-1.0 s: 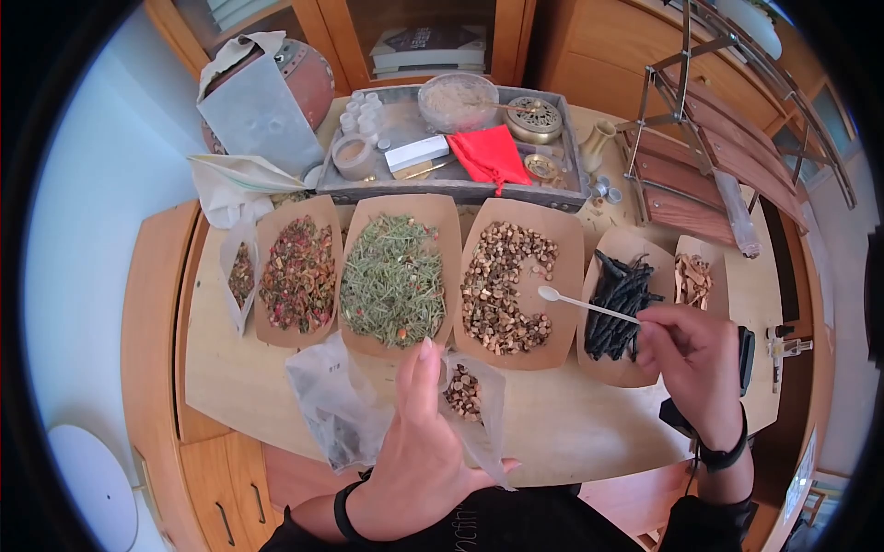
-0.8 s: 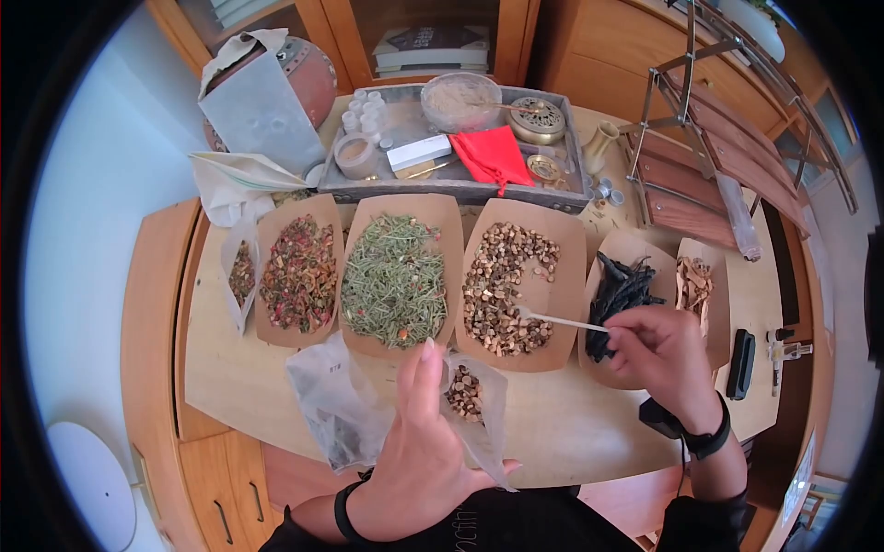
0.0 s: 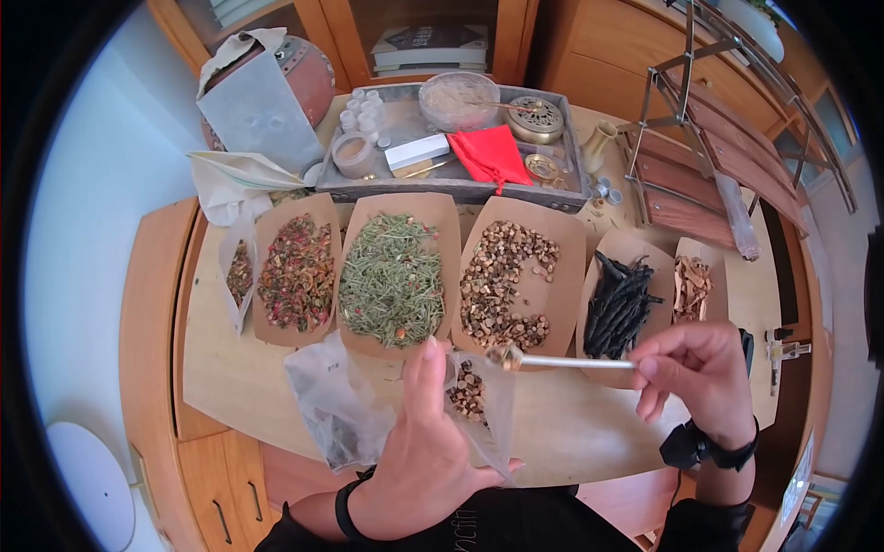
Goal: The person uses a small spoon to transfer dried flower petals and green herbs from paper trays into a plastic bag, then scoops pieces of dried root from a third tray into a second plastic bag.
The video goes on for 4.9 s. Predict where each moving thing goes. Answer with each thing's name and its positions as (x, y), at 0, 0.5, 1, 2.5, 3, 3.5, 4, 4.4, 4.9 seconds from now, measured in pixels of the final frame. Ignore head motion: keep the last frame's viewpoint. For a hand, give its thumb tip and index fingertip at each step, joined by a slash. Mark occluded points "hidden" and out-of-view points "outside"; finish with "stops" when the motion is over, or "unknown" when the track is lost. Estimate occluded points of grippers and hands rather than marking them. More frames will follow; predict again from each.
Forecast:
small white long-handled spoon: (569, 363) (587, 289) (536, 322) (550, 331) (554, 326) (580, 399) (555, 322) (539, 322) (587, 378)
translucent bag of dried root pieces: (478, 408) (476, 409) (476, 407) (487, 417) (499, 419) stops
right hand: (640, 361)/(630, 359) (642, 311)/(633, 304) (584, 324)/(573, 325) (602, 337)/(592, 335) (610, 336)/(598, 335) (663, 406)/(655, 400) (613, 327)/(604, 325) (592, 328)/(582, 327) (656, 377)/(646, 372)

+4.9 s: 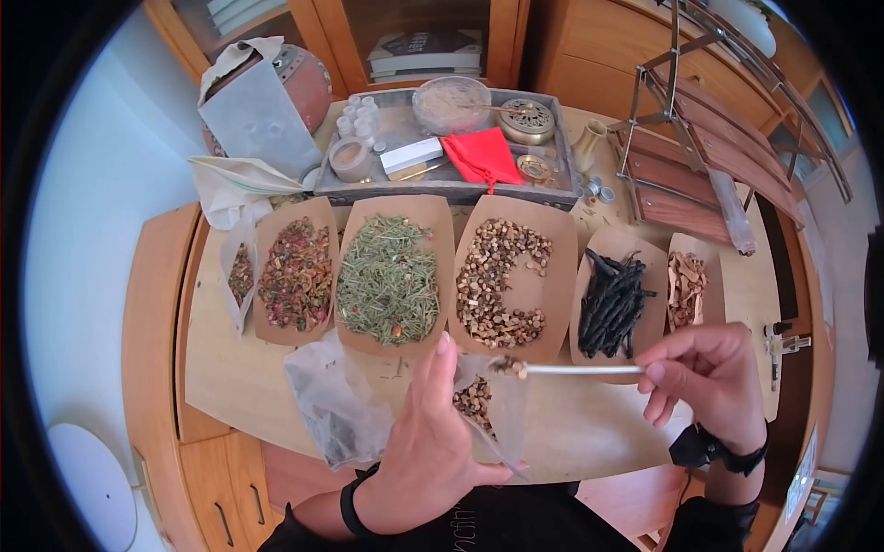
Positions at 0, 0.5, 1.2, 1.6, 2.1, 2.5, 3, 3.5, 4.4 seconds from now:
small white long-handled spoon: (577, 370) (593, 353) (542, 332) (578, 345) (595, 404) (592, 353) (598, 368) (578, 376) (571, 400)
translucent bag of dried root pieces: (488, 410) (474, 416) (480, 412) (485, 407) (491, 405) (476, 420) (518, 434) (533, 410) (505, 440)
left hand: (513, 467)/(426, 332) (502, 469)/(445, 353) (512, 463)/(463, 357) (515, 460)/(447, 333) (521, 456)/(443, 330) (504, 465)/(427, 348) (504, 468)/(515, 350) (517, 441)/(518, 341) (512, 461)/(433, 426)
right hand: (648, 367)/(637, 363) (663, 371)/(655, 363) (581, 334)/(572, 333) (636, 347)/(624, 344) (665, 400)/(659, 389) (636, 346)/(625, 337) (624, 333)/(618, 329) (606, 339)/(606, 331) (649, 318)/(644, 320)

